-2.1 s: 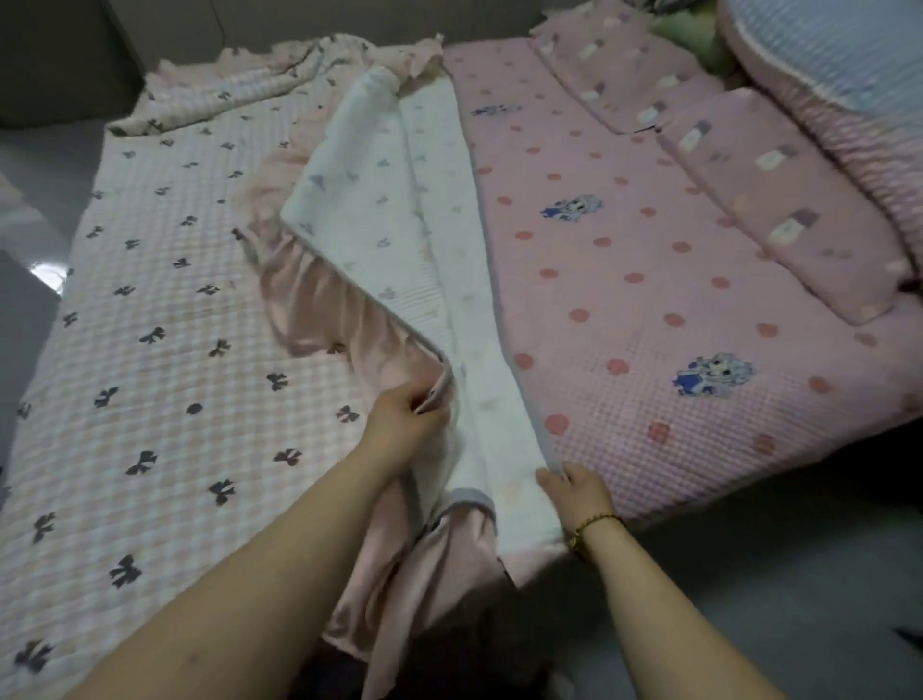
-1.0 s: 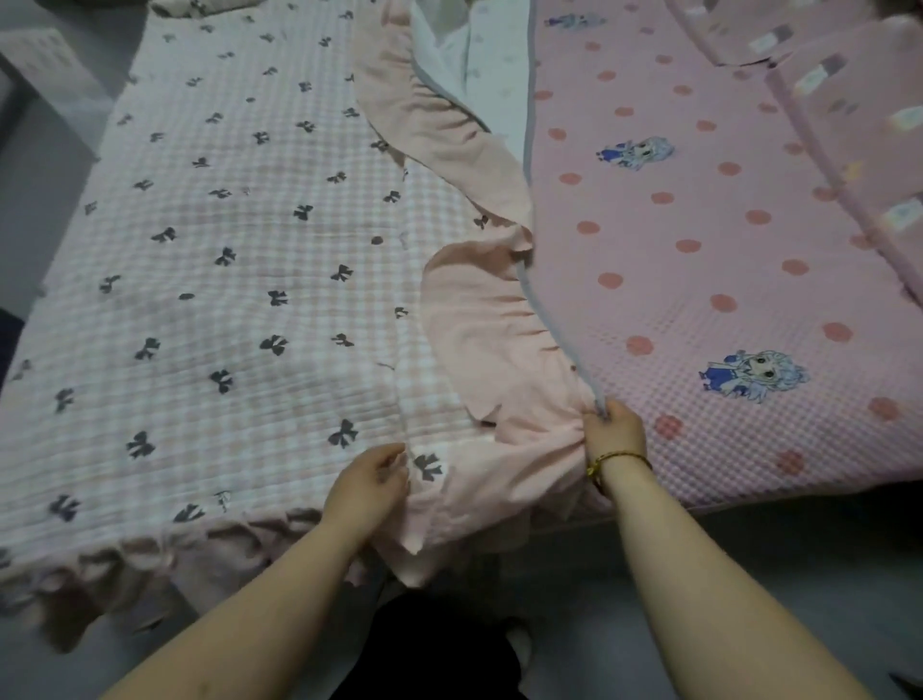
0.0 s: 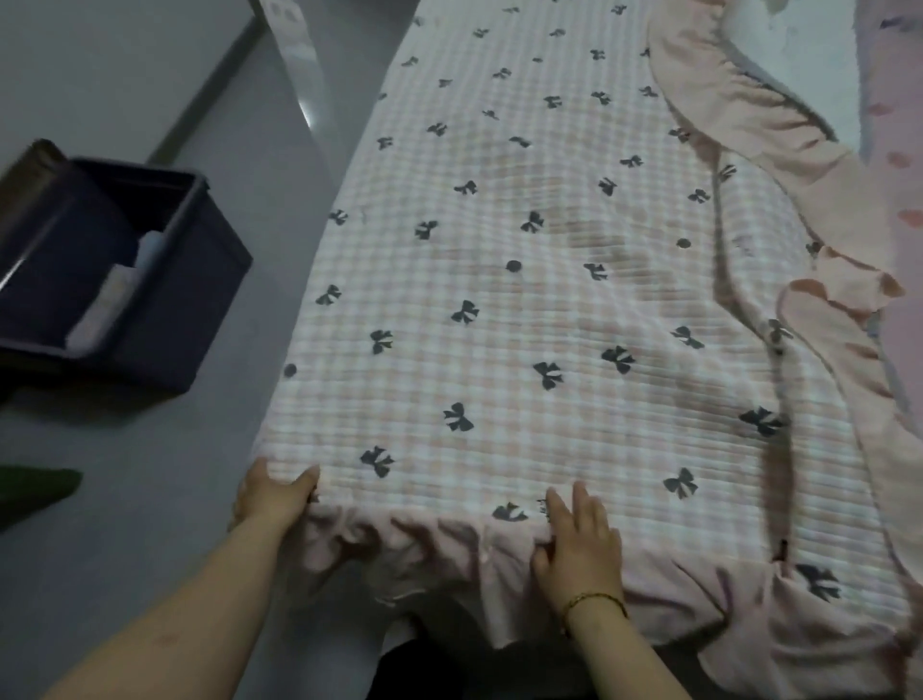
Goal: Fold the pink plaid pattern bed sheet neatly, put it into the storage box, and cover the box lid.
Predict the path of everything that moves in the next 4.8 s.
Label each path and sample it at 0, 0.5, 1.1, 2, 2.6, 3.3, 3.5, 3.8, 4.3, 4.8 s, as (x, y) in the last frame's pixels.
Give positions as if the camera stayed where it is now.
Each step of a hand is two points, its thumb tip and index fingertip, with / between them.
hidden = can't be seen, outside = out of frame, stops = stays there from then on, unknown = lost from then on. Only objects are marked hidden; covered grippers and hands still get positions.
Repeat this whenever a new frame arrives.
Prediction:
pink plaid ruffled bed sheet: (577, 260) (497, 250) (607, 236) (752, 252) (822, 266) (858, 221) (816, 203) (784, 205) (882, 221) outside
left hand: (320, 467)/(276, 461) (132, 431)/(128, 447) (449, 424)/(462, 429) (685, 447)/(686, 478) (719, 449)/(701, 480) (766, 472)/(795, 499) (616, 394)/(612, 386) (554, 405)/(489, 381) (630, 403)/(577, 401) (709, 438)/(665, 409)
right hand: (537, 529)/(545, 470) (473, 577)/(486, 503) (690, 526)/(705, 504) outside outside (715, 424)/(691, 414) (737, 406)/(705, 395) (761, 396)/(756, 397) outside outside

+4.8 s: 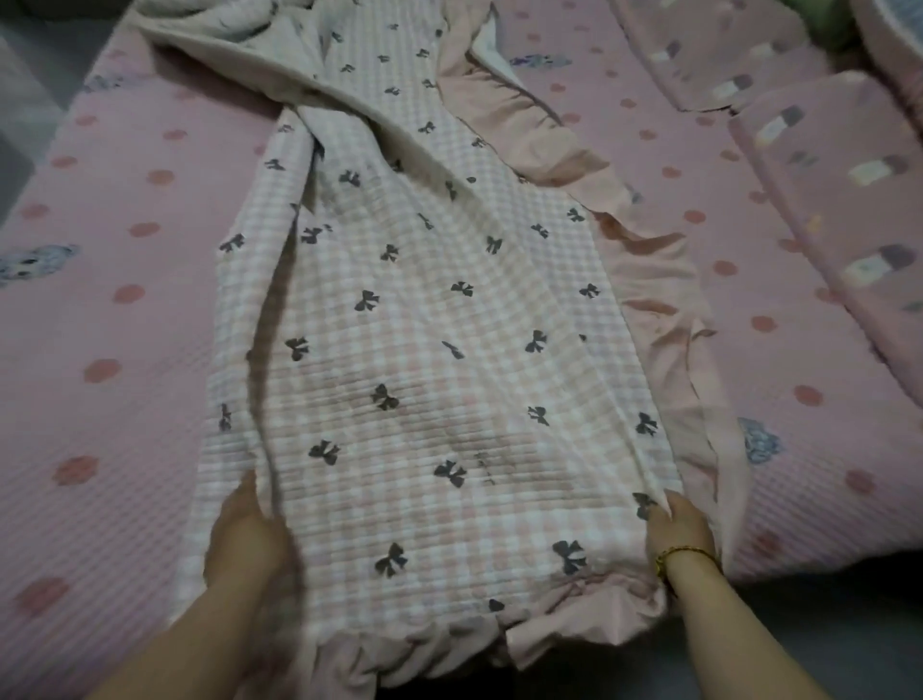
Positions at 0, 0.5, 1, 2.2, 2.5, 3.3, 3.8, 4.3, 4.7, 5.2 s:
pink plaid ruffled bed sheet: (440, 289) (422, 290) (421, 280) outside outside outside outside outside outside outside
left hand: (283, 495)/(259, 473) (169, 526)/(173, 519) (428, 437)/(441, 407) outside outside outside outside outside unknown
right hand: (658, 507)/(636, 498) (614, 506)/(618, 514) (558, 464)/(546, 448) outside outside outside outside unknown

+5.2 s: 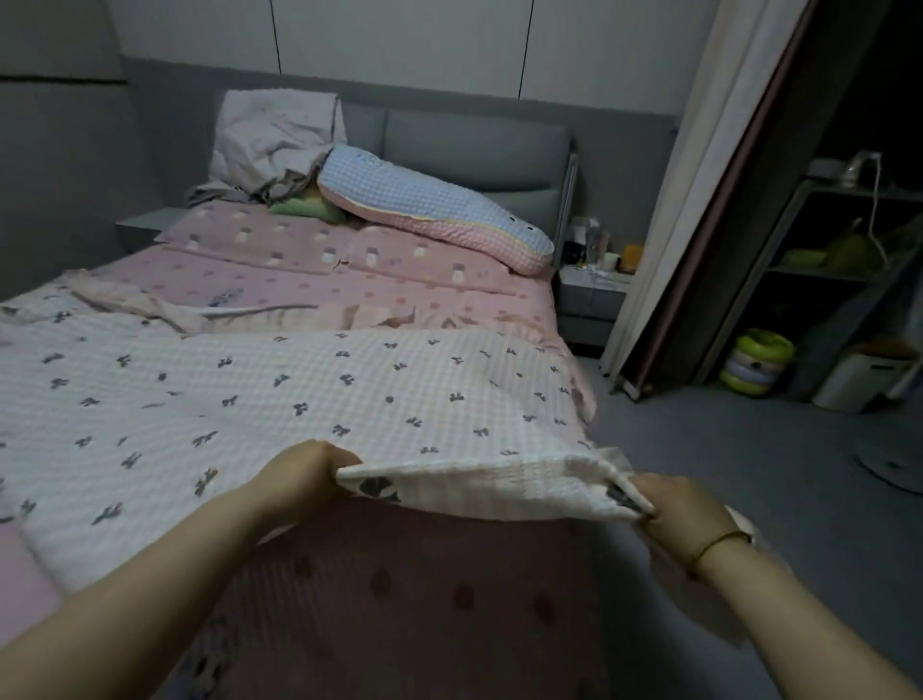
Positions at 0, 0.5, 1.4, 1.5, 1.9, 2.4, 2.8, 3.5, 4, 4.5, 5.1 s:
pink plaid ruffled bed sheet: (288, 397) (289, 468) (396, 406) (418, 393) (448, 379) (404, 391) (376, 403) (336, 470) (232, 442) (192, 415) (199, 373)
left hand: (352, 490)/(353, 496) (325, 637)/(318, 641) (393, 395)/(387, 400) (414, 364)/(409, 371) (484, 402)/(475, 382) (449, 535)/(445, 502) (376, 505)/(374, 480) outside/(314, 677) (213, 603)/(204, 621) (134, 495)/(150, 471) (199, 298)/(208, 274)
right hand: (600, 481)/(595, 479) (618, 651)/(621, 662) (586, 436)/(591, 441) (587, 416)/(590, 422) (573, 403)/(568, 376) (505, 545)/(485, 514) (486, 541)/(481, 513) (497, 680)/(484, 633) (320, 608)/(333, 556) (205, 472)/(215, 488) (234, 355)/(268, 352)

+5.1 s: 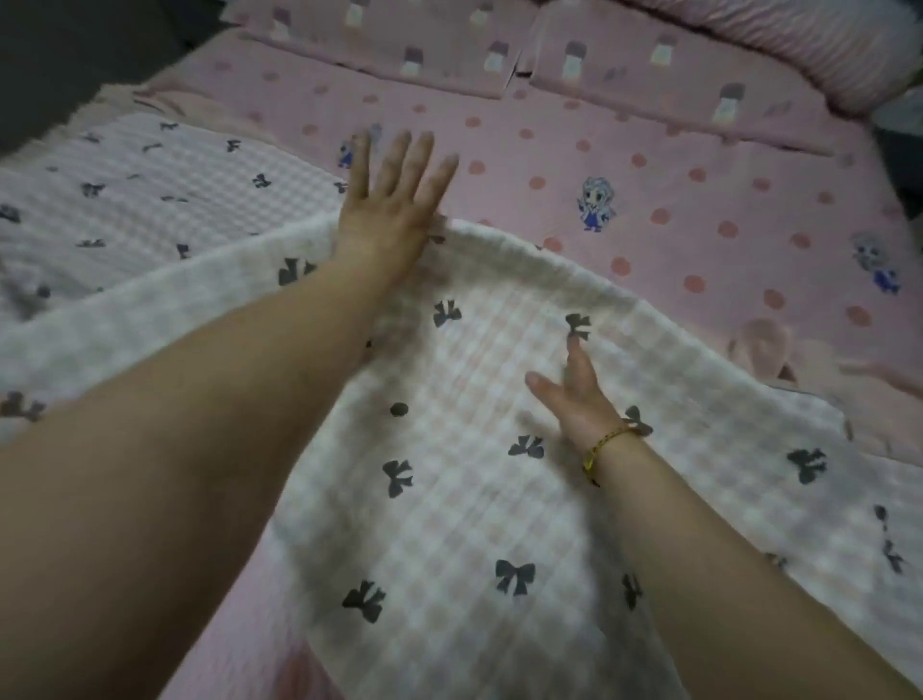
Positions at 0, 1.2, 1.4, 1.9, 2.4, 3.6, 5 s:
pink plaid ruffled bed sheet: (447, 390) (301, 521) (261, 576) (78, 504) outside (128, 317) outside
left hand: (430, 207)/(449, 143) outside outside outside outside outside outside
right hand: (520, 360)/(558, 334) outside outside outside outside outside/(11, 418) outside

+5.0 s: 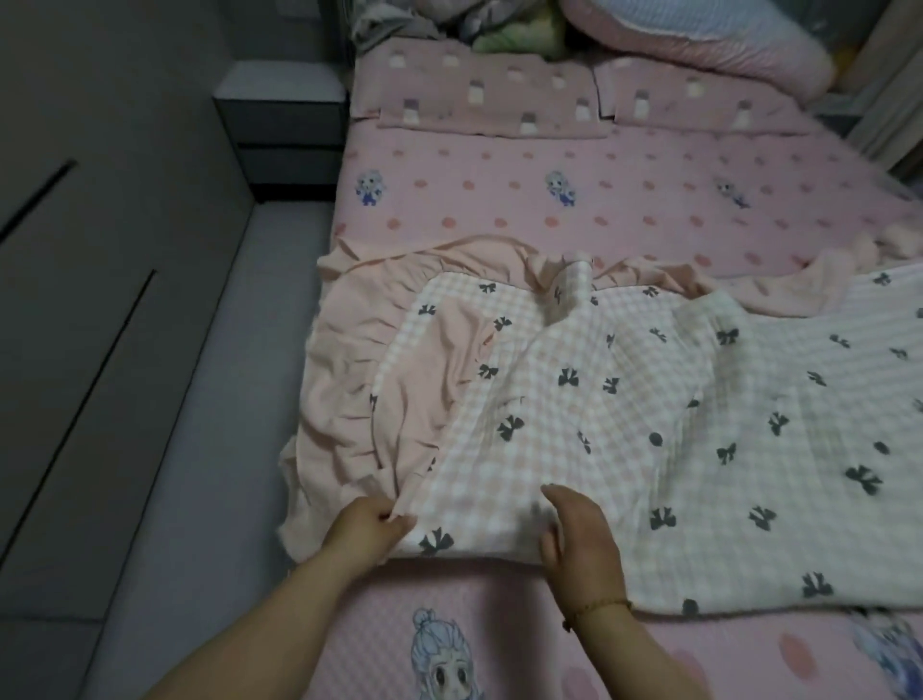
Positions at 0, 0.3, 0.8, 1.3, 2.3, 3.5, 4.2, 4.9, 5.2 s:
pink plaid ruffled bed sheet: (635, 419) (531, 379) (540, 361) (586, 339) (482, 276) (433, 181) (416, 274) (522, 289) (620, 289)
left hand: (413, 510)/(396, 529) (308, 430)/(322, 430) (341, 343)/(352, 344) (447, 274)/(457, 255) (392, 223)/(376, 239) (409, 114)/(424, 118) (285, 245)/(303, 253) (384, 253)/(399, 259) (496, 248)/(513, 246)
right hand: (542, 531)/(532, 518) (421, 405)/(448, 376) (434, 389)/(474, 379) (481, 361)/(499, 360) (356, 251)/(368, 261) (371, 346)/(389, 408) (167, 494)/(180, 530) (345, 443)/(380, 473) (497, 327)/(542, 336)

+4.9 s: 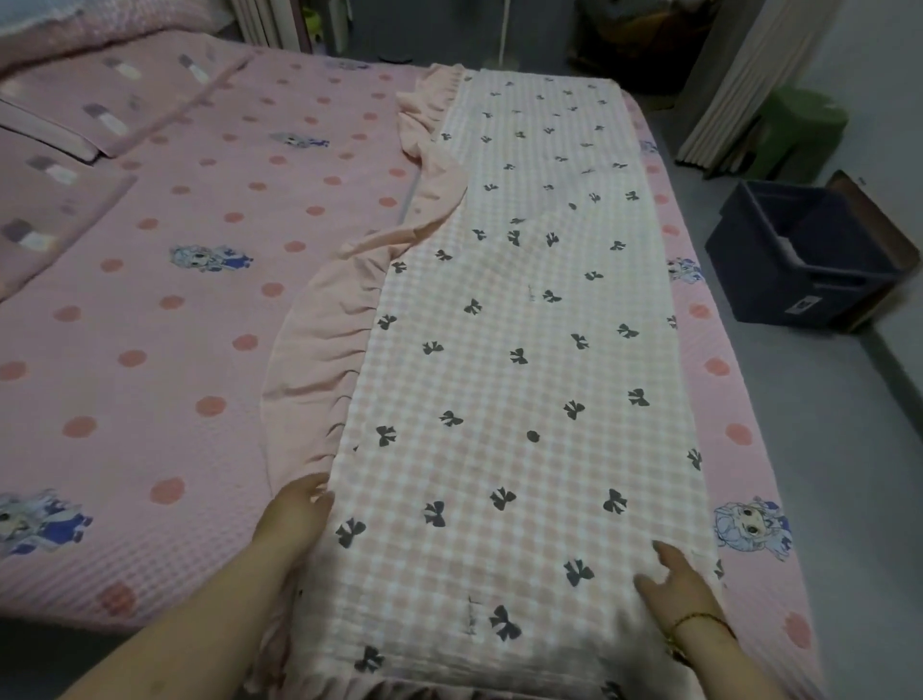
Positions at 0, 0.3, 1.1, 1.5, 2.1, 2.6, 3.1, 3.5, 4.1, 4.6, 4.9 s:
pink plaid ruffled bed sheet: (505, 332) (483, 261) (482, 207) (469, 197) (468, 228) (463, 265) (496, 262) (488, 284) (471, 308) (459, 345) (451, 342)
left hand: (326, 488)/(326, 473) (338, 350)/(334, 332) (356, 273)/(343, 271) (357, 263)/(345, 266) (359, 270)/(345, 263) (306, 339)/(296, 330) (406, 364)/(411, 360) (358, 451)/(340, 412) (341, 458)/(358, 470) (248, 500)/(250, 502) (253, 503)/(258, 495)
right hand: (635, 569)/(649, 536) (467, 384)/(489, 348) (471, 243)/(491, 230) (436, 184)/(438, 193) (382, 317)/(409, 325) (400, 350)/(415, 334) (455, 321)/(448, 320) (441, 329)/(439, 333) (353, 434)/(393, 408) (354, 515)/(329, 479) (373, 522)/(359, 500)

